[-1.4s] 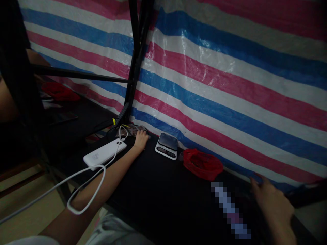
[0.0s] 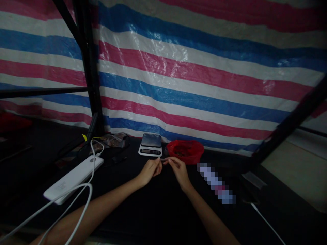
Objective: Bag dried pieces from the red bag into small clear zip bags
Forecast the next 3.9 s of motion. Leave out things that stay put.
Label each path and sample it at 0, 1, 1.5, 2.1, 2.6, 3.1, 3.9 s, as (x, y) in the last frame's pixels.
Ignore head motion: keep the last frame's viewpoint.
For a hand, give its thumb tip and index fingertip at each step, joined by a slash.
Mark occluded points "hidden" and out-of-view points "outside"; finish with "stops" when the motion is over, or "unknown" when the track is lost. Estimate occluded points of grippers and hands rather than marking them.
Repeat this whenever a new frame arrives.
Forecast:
small clear zip bag of dried pieces: (163, 160) (159, 162) (161, 164) (163, 164) (160, 168) (161, 168) (189, 142)
left hand: (160, 159)/(161, 176) (166, 166)/(161, 171) (164, 164)/(163, 170) (163, 170)/(160, 176) (160, 163)/(161, 169) (162, 160)/(162, 167) (176, 136)/(175, 139)
right hand: (168, 160)/(165, 160) (163, 171)/(163, 169) (166, 168)/(164, 168) (170, 162)/(170, 165) (166, 166)/(165, 165) (167, 166)/(162, 167) (194, 143)/(191, 143)

